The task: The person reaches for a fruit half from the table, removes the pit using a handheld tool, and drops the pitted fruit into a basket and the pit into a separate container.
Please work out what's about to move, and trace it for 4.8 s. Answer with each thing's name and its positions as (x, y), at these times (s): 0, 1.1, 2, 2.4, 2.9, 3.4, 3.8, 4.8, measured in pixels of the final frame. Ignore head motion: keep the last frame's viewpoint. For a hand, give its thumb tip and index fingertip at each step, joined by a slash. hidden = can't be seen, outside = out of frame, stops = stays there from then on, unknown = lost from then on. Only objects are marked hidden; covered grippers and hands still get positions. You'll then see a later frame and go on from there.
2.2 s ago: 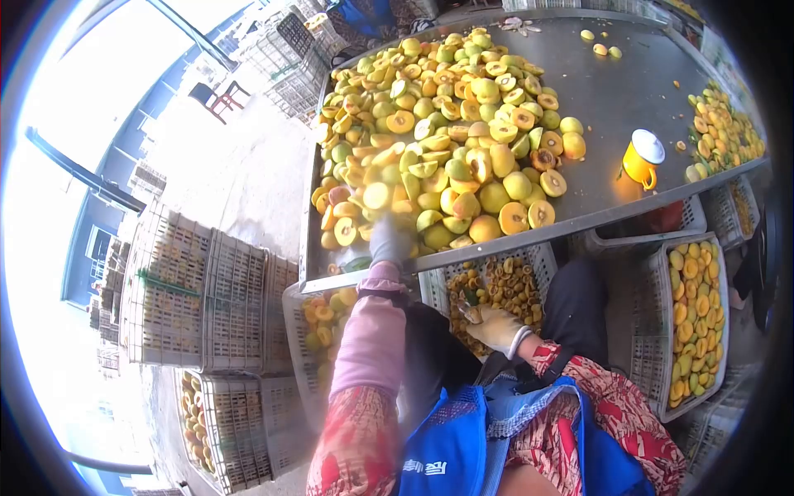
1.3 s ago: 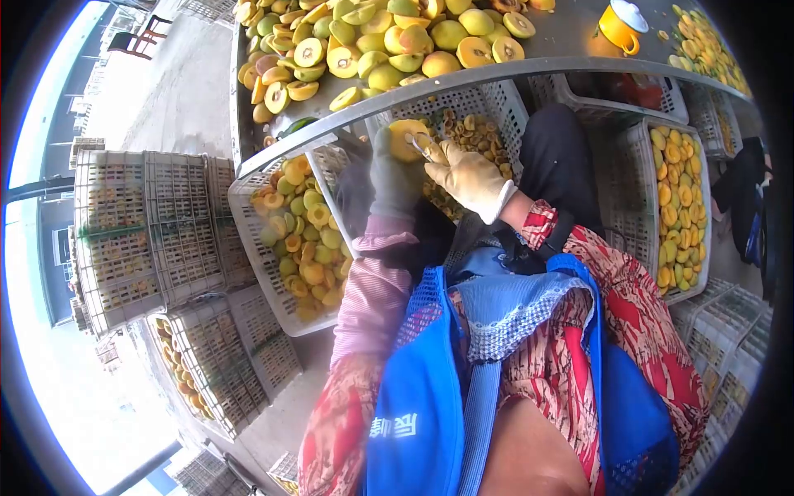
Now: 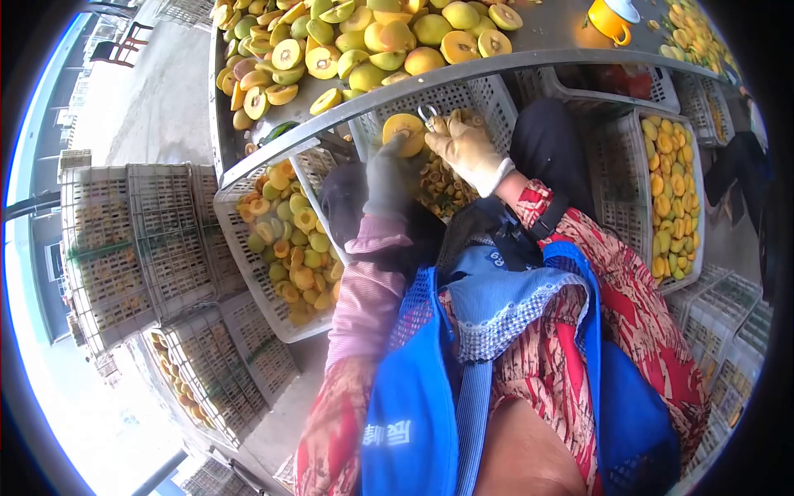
metal pitting tool: (432, 120) (412, 147) (426, 165) (426, 174) (430, 166) hidden hidden (416, 139)
yellow peach half: (403, 134) (398, 146) (419, 145) (426, 152) (415, 157) (379, 148) hidden hidden
left hand: (402, 138)/(403, 129) (371, 138)/(392, 123) (409, 142)/(410, 129) (411, 130)/(429, 132) (398, 136)/(414, 132) (346, 139)/(363, 127) (291, 115)/(271, 104) (412, 153)/(398, 138)
right hand: (426, 140)/(434, 131) (413, 168)/(427, 164) (420, 180)/(434, 193) (425, 190)/(439, 201) (438, 177)/(441, 172) (449, 177)/(439, 159) (448, 197)/(437, 182) (433, 166)/(426, 148)

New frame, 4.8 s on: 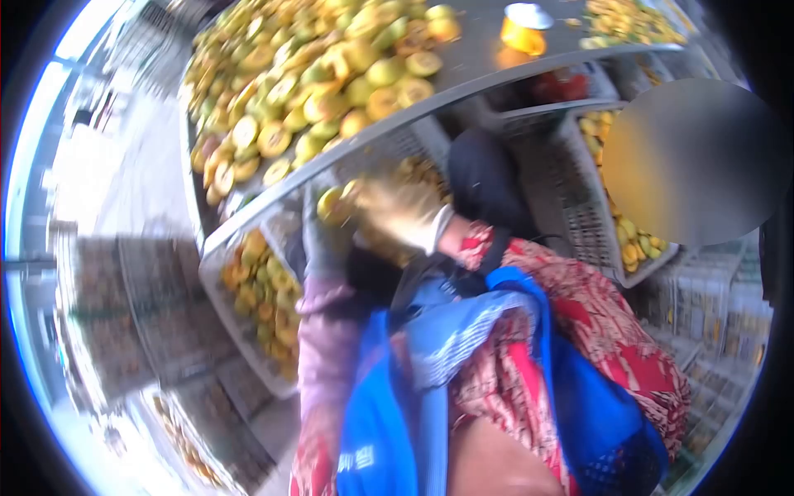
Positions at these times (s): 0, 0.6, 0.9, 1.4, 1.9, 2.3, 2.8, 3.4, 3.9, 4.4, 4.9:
metal pitting tool: (354, 192) (373, 200) (377, 185) (375, 166) (360, 209) (361, 209) (365, 214) (362, 213) (372, 209) (379, 216) (374, 226)
yellow-green peach half: (334, 206) (348, 201) (344, 195) (353, 182) (352, 208) (351, 208) (357, 213) (351, 212) (353, 202) (366, 209) (368, 211)
left hand: (353, 205)/(341, 194) (343, 191)/(344, 186) (353, 194)/(341, 188) (341, 182)/(343, 170) (312, 201)/(329, 185) (311, 200)/(335, 182) (317, 203)/(341, 189) (319, 195)/(339, 185) (342, 187)/(341, 180) (360, 187)/(366, 185) (354, 188)/(370, 193)
right hand: (371, 213)/(364, 199) (378, 208)/(380, 203) (378, 203)/(389, 199) (366, 189)/(367, 182) (369, 225)/(378, 213) (367, 225)/(377, 214) (364, 220)/(379, 220) (366, 219)/(380, 216) (372, 220)/(385, 214) (387, 227)/(395, 225) (378, 243)/(391, 242)

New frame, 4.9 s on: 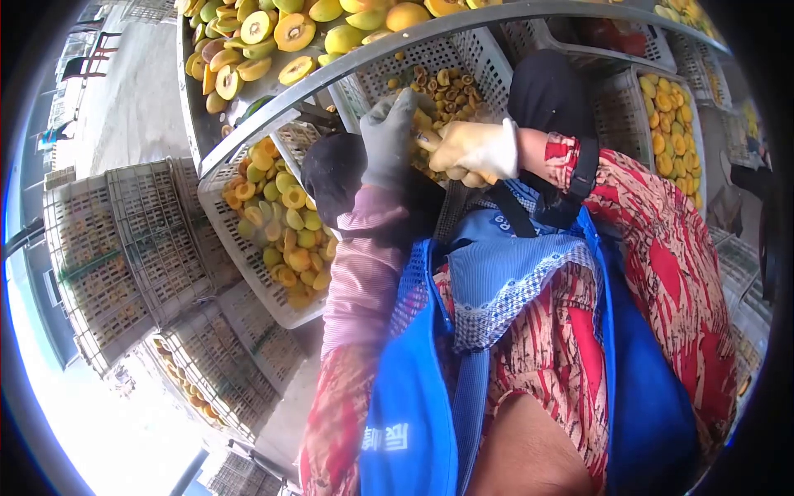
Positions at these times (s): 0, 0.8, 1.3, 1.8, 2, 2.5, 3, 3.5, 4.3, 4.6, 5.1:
metal pitting tool: (427, 141) (417, 132) (411, 114) (420, 114) (422, 112) (426, 107) (431, 53) (403, 114) (410, 128) stops
yellow-green peach half: (421, 122) (402, 120) (391, 112) hidden hidden hidden hidden hidden hidden hidden hidden
yellow peach half: (296, 71) (296, 71) (296, 71) (296, 71) (296, 71) (342, 77) (413, 94) (365, 113) (393, 120) stops
left hand: (406, 91)/(423, 100) (396, 110)/(384, 94) (361, 96)/(381, 88) (314, 118)/(325, 102) (406, 92)/(414, 89) (307, 61)/(294, 59) (384, 70)/(380, 50) (315, 106)/(352, 88) (349, 89)/(378, 82) (360, 94)/(379, 91) (364, 103)/(377, 97)
right hand: (430, 163)/(448, 165) (431, 147)/(430, 138) (430, 124)/(437, 119) (426, 120)/(431, 107) (442, 107)/(440, 97) (428, 124)/(436, 108) (416, 73)/(405, 68) (404, 140)/(415, 130) (415, 142)/(424, 137) (409, 142)/(422, 141) (402, 142)/(429, 152)

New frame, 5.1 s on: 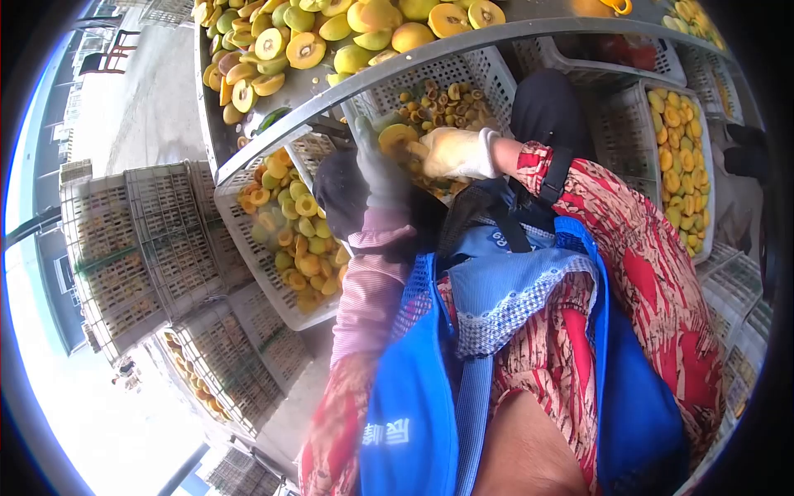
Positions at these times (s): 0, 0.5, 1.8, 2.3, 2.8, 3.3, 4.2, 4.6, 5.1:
metal pitting tool: (416, 148) (424, 155) (429, 137) (399, 137) (416, 143) (409, 149) (396, 124) (404, 140) (404, 134)
yellow peach half: (398, 141) (415, 142) hidden hidden hidden hidden hidden hidden hidden
green-skinned peach half: (352, 58) (352, 58) (346, 49) (348, 117) (248, 136) (236, 136) stops
yellow peach half: hidden hidden hidden hidden hidden hidden (272, 103) (382, 130) (388, 127)
left hand: (370, 122)/(383, 116) (395, 118)/(410, 125) (356, 55)/(340, 40) (334, 114)/(341, 103) (242, 125)/(243, 126) (226, 117)/(220, 123) (266, 93)/(267, 88) (358, 124)/(373, 114) (357, 117)/(371, 105)
right hand: (405, 161)/(432, 170) (434, 176)/(449, 176) (425, 151)/(432, 154) (402, 161)/(406, 151) (414, 165)/(424, 164) (407, 167)/(419, 169) (395, 144)/(392, 141) (407, 163)/(418, 148) (403, 156)/(415, 143)

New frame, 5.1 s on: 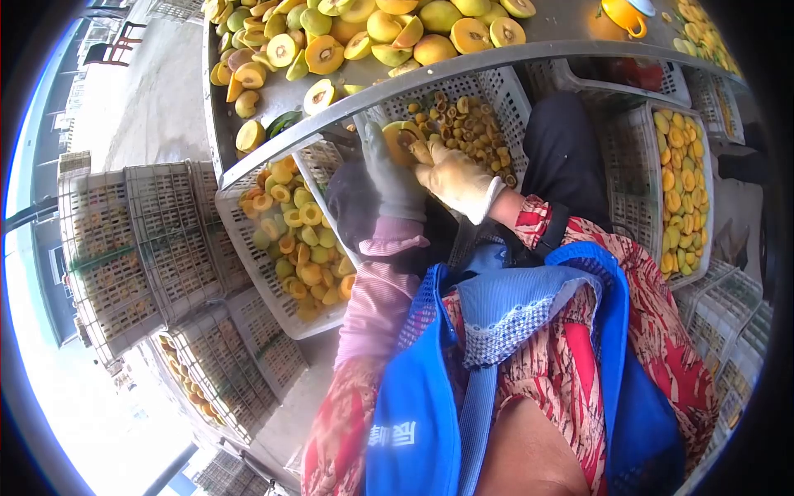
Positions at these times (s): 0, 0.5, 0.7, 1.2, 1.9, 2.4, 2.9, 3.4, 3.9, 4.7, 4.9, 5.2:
metal pitting tool: (418, 149) (425, 156) (428, 157) (419, 147) (438, 164) (440, 171) (435, 170) (441, 160) (438, 150) (433, 155) stops
yellow peach half: (403, 141) (410, 145) (413, 146) (406, 143) (421, 154) (429, 153) (426, 153) (425, 153) (425, 145) (420, 143) (408, 137) (423, 139)
left hand: (373, 129)/(386, 118) (384, 128)/(394, 127) (391, 132)/(399, 129) (377, 132)/(392, 120) (427, 148)/(421, 136) (413, 133)/(425, 132) (410, 130)/(418, 129) (408, 121)/(429, 124) (441, 145)/(434, 132) (408, 123)/(412, 122) (401, 122)/(402, 118) (407, 122)/(410, 119)
right hand: (417, 172)/(428, 159) (424, 174)/(428, 162) (427, 164)/(435, 161) (426, 166)/(434, 159) (440, 181)/(445, 170) (434, 178)/(448, 195) (438, 191)/(446, 191) (436, 179)/(447, 171) (441, 159)/(447, 163) (436, 179)/(443, 181) (437, 187)/(443, 195) (431, 183)/(444, 182)

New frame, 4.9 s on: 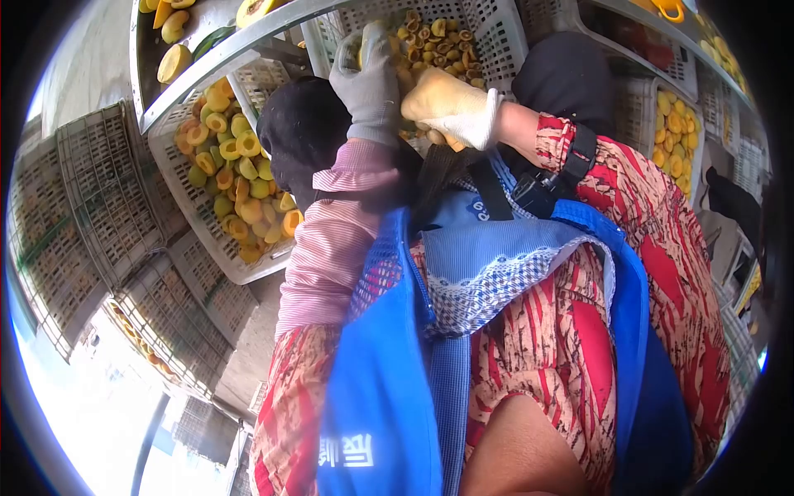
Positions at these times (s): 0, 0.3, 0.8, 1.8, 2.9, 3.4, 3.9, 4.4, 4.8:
metal pitting tool: (406, 78) (404, 81) (421, 94) (426, 80) (399, 76) (413, 49) (438, 31) (399, 74) (400, 77)
yellow peach half: (376, 52) (396, 55) (410, 60) (385, 58) hidden hidden hidden hidden hidden
yellow peach half: (257, 9) (257, 9) (257, 9) (257, 9) (257, 9) outside (388, 41) (376, 63) (383, 64)
left hand: (369, 32)/(371, 28) (378, 32)/(381, 30) (399, 43)/(406, 36) (371, 46)/(353, 24) (179, 120)/(171, 113) outside (348, 35)/(360, 6) (350, 45)/(366, 33) (381, 55)/(341, 34)
right hand: (409, 117)/(414, 128) (403, 113)/(421, 113) (415, 120)/(434, 115) (418, 109)/(422, 108) (410, 103)/(413, 77) (399, 80)/(407, 70) (411, 46)/(399, 40) (394, 95)/(418, 82) (390, 97)/(398, 89)

